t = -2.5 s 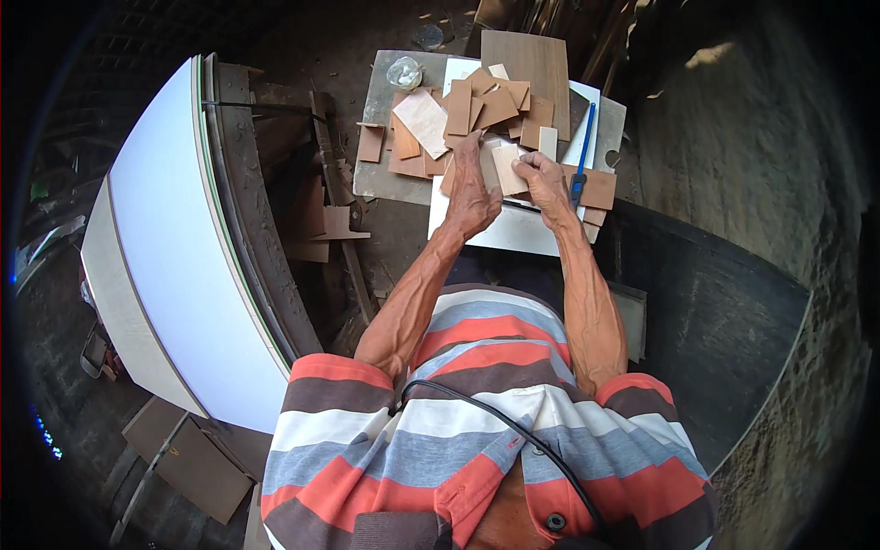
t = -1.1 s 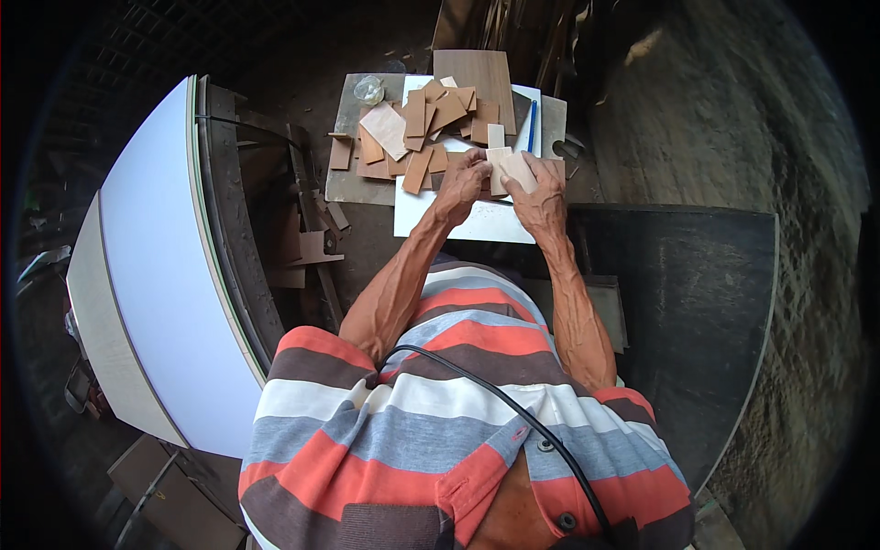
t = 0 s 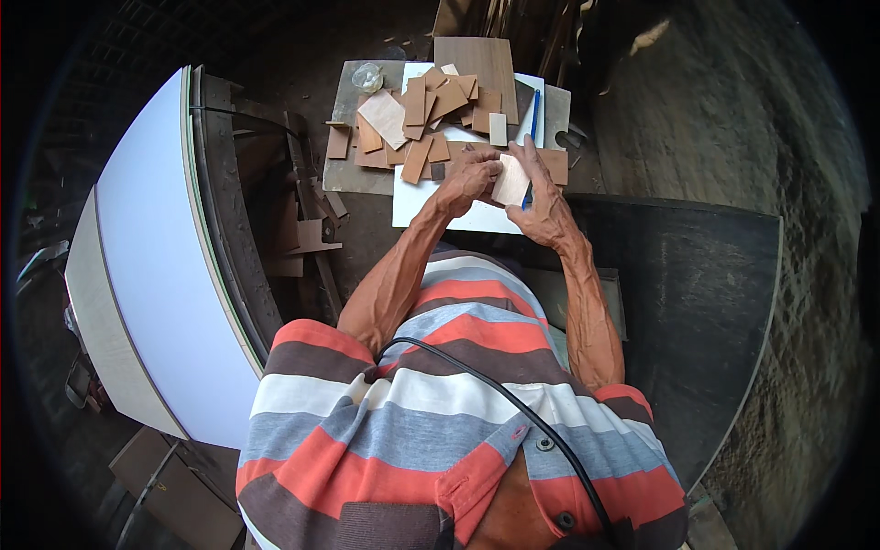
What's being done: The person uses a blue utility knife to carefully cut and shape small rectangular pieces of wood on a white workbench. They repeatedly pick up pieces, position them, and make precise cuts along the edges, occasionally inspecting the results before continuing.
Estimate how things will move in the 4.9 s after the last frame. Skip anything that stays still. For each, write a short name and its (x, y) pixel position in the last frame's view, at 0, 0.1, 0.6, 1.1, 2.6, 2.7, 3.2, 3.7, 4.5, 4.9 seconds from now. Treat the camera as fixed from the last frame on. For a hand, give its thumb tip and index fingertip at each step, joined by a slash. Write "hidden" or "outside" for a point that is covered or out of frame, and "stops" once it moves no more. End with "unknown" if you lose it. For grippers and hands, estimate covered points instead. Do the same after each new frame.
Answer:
pale rectangular wood piece: (512, 180) (511, 180) (510, 162) (509, 154) (496, 153) (497, 153) (503, 162) (497, 158) stops
left hand: (499, 167)/(507, 165) (506, 170)/(510, 161) (497, 152)/(507, 147) (484, 144)/(505, 139) (490, 145)/(509, 141) (489, 144)/(508, 141) (498, 152)/(497, 139) (489, 148)/(487, 138) (494, 153)/(480, 142) (485, 151)/(481, 145)
right hand: (511, 203)/(521, 141) (511, 204)/(522, 140) (508, 178)/(520, 164) (510, 177)/(521, 159) (510, 176)/(518, 164) (511, 172)/(516, 164) (514, 173)/(511, 182) (500, 178)/(515, 163) (494, 181)/(514, 164) (496, 182)/(509, 160)

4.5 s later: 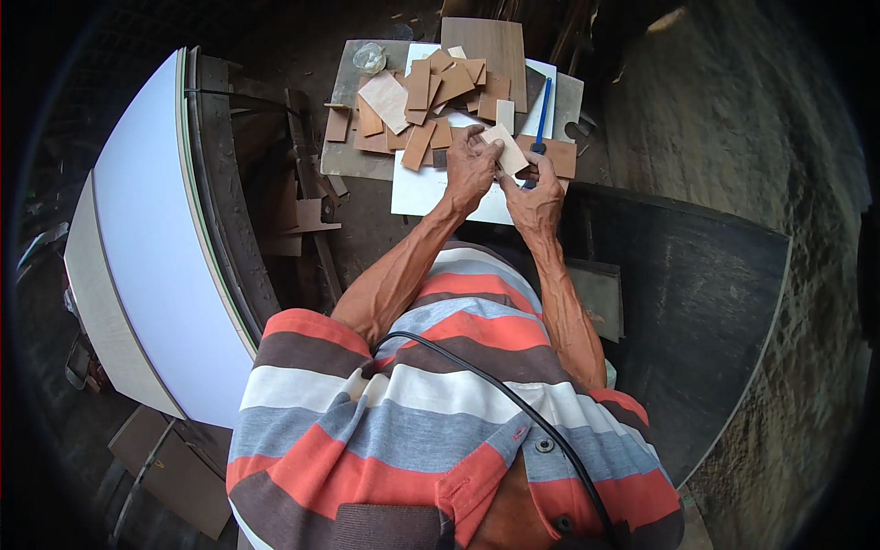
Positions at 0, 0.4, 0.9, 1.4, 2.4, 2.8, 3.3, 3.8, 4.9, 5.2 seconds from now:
blue-bladed knife with dark handle: (540, 133) (540, 133) (540, 133) (540, 133) (540, 133) (540, 133) (543, 126) (543, 139) (607, 194) (600, 167)
pale rectangular wood piece: (505, 150) (497, 148) (498, 152) (496, 148) (486, 152) (487, 150) (491, 141) (493, 149) (542, 179) (530, 180)
narrow pale wood piece: hidden hidden hidden hidden (470, 142) (454, 142) (433, 142) stops
left hand: (499, 143)/(485, 130) (490, 140)/(486, 133) (491, 141)/(495, 133) (491, 140)/(490, 129) (484, 144)/(475, 141) (468, 147)/(455, 124) (485, 164)/(479, 112) (488, 169)/(487, 137) (535, 197)/(541, 153) (523, 199)/(528, 156)
right hand: (498, 173)/(520, 157) (500, 175)/(514, 152) (514, 171)/(514, 158) (511, 172)/(513, 159) (485, 165)/(487, 164) (494, 159)/(493, 162) (518, 163)/(523, 163) (529, 183)/(539, 185) (571, 215)/(567, 210) (570, 182)/(570, 181)

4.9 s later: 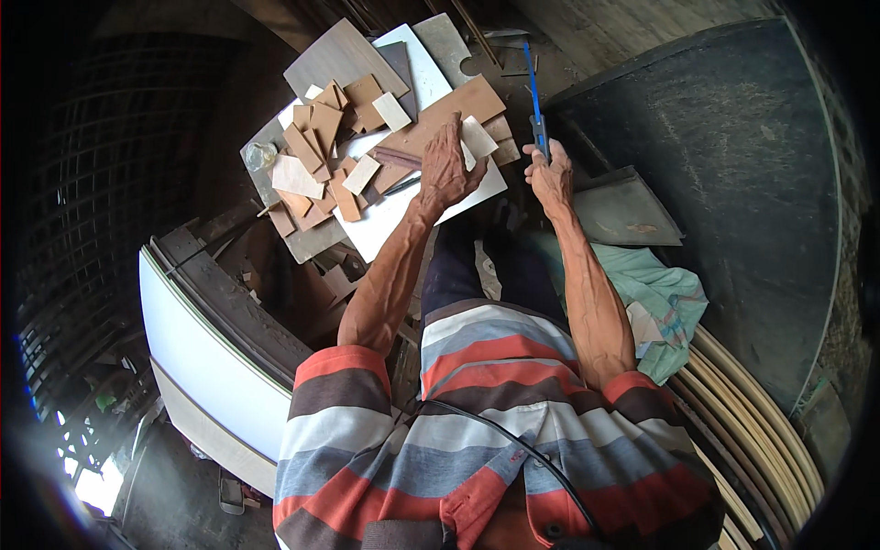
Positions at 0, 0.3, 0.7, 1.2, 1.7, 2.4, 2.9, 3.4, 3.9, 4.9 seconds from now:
blue-bladed knife with dark handle: (536, 113) (518, 86) (503, 96) (526, 134) (525, 145) (523, 142) (522, 143) (518, 138) (514, 125) (506, 116)
pale rectangular wood piece: (477, 137) (465, 148) (470, 133) (499, 116) stops
left hand: (483, 160)/(456, 114) (473, 170)/(445, 128) (475, 154)/(452, 117) (497, 138)/(492, 106) stops
right hand: (536, 150)/(531, 148) (516, 115)/(518, 113) (509, 131)/(515, 118) (539, 175)/(541, 148) (539, 187)/(538, 157) (540, 187)/(538, 155) (539, 190)/(537, 156) (537, 186)/(534, 154) (530, 172)/(530, 139) (522, 165)/(522, 128)

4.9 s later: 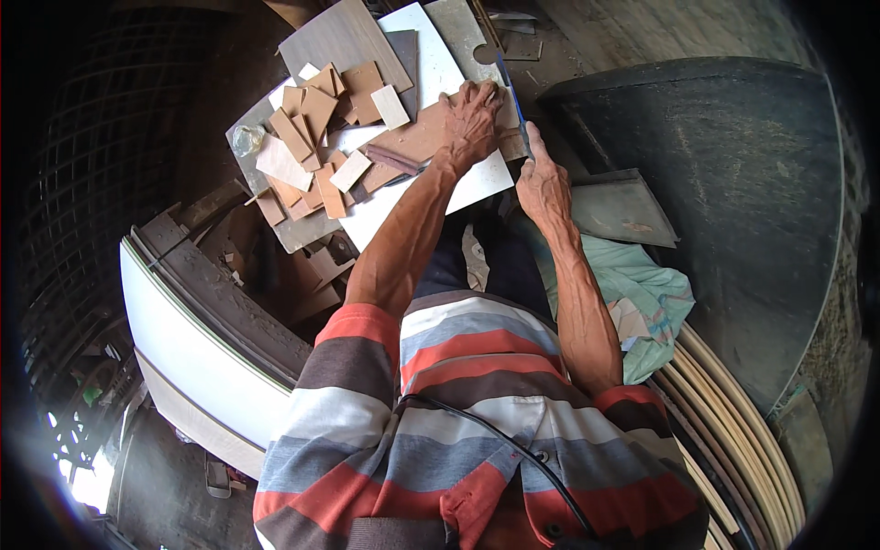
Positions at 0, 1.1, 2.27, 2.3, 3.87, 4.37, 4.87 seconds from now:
blue-bladed knife with dark handle: (518, 114) (539, 125) (523, 74) (524, 73) (300, 23) (297, 34) (316, 11)
pale rectangular wood piece: (506, 109) (511, 106) (397, 165) (399, 167) (415, 172) (416, 170) (429, 192)
large brown wood-grain board: (344, 52) (344, 52) (344, 52) (344, 52) (349, 52) (354, 64) (338, 70)
left hand: (499, 129)/(500, 94) (499, 132)/(502, 93) (413, 170)/(370, 178) (415, 172)/(370, 180) (409, 182)/(413, 185) (410, 181)/(413, 183) (431, 199)/(417, 192)
right hand: (528, 164)/(531, 124) (545, 176)/(551, 156) (519, 109)/(524, 119) (521, 110)/(525, 120) (346, 15)/(327, 13) (348, 22)/(335, 23) (360, 16)/(348, 4)

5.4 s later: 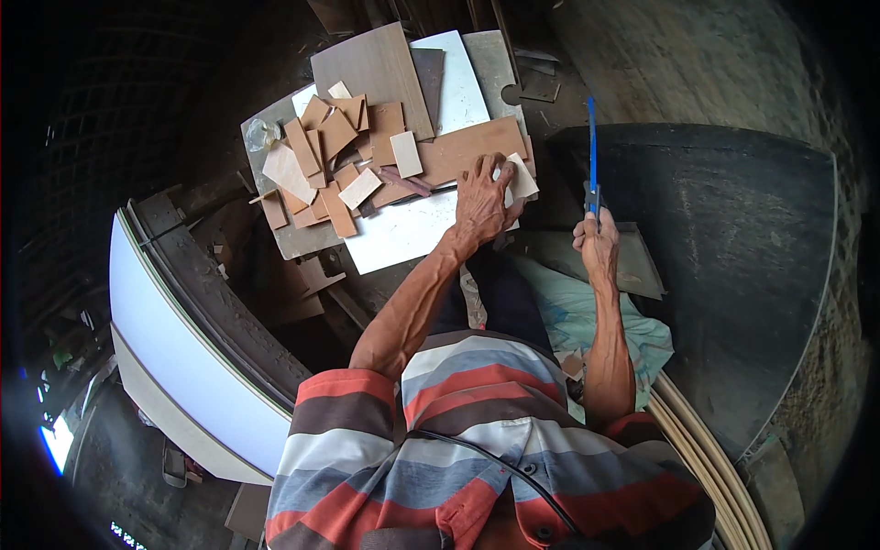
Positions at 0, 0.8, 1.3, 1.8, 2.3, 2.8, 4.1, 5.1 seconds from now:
blue-bladed knife with dark handle: (593, 176) (555, 213) (557, 222) (556, 225) (556, 225) (559, 228) (558, 213) (557, 220)
pale rectangular wood piece: (520, 177) (526, 164) (529, 190) stops
left hand: (517, 202)/(511, 165) (520, 185)/(526, 153) (521, 212)/(528, 182) (521, 215)/(525, 184) (520, 215)/(521, 186) stops
right hand: (587, 213)/(583, 208) (562, 257)/(567, 224) (568, 268)/(569, 236) (567, 265)/(568, 232) (569, 267)/(570, 234) (572, 268)/(573, 234) (569, 248)/(569, 217) (569, 258)/(569, 224)

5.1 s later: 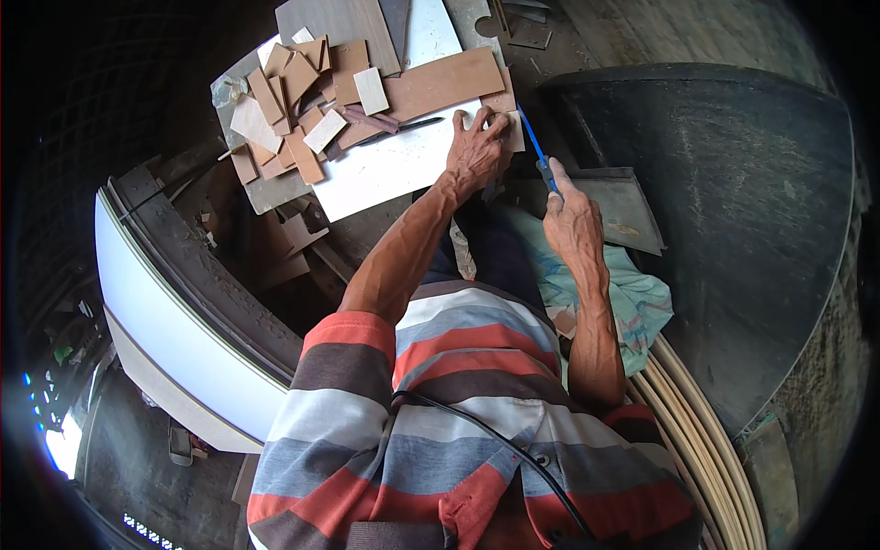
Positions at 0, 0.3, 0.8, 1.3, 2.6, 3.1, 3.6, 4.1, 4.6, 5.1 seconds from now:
blue-bladed knife with dark handle: (540, 155) (537, 152) (533, 152) (532, 139) (536, 142) (531, 136) (530, 133) (539, 141) (530, 130) (542, 146)
right hand: (555, 198)/(555, 161) (551, 198)/(551, 160) (546, 201)/(546, 160) (548, 191)/(548, 149) (551, 178)/(549, 145) (552, 172)/(549, 138) (553, 170)/(548, 136) (557, 169)/(553, 152) (552, 162)/(547, 139) (557, 174)/(555, 153)

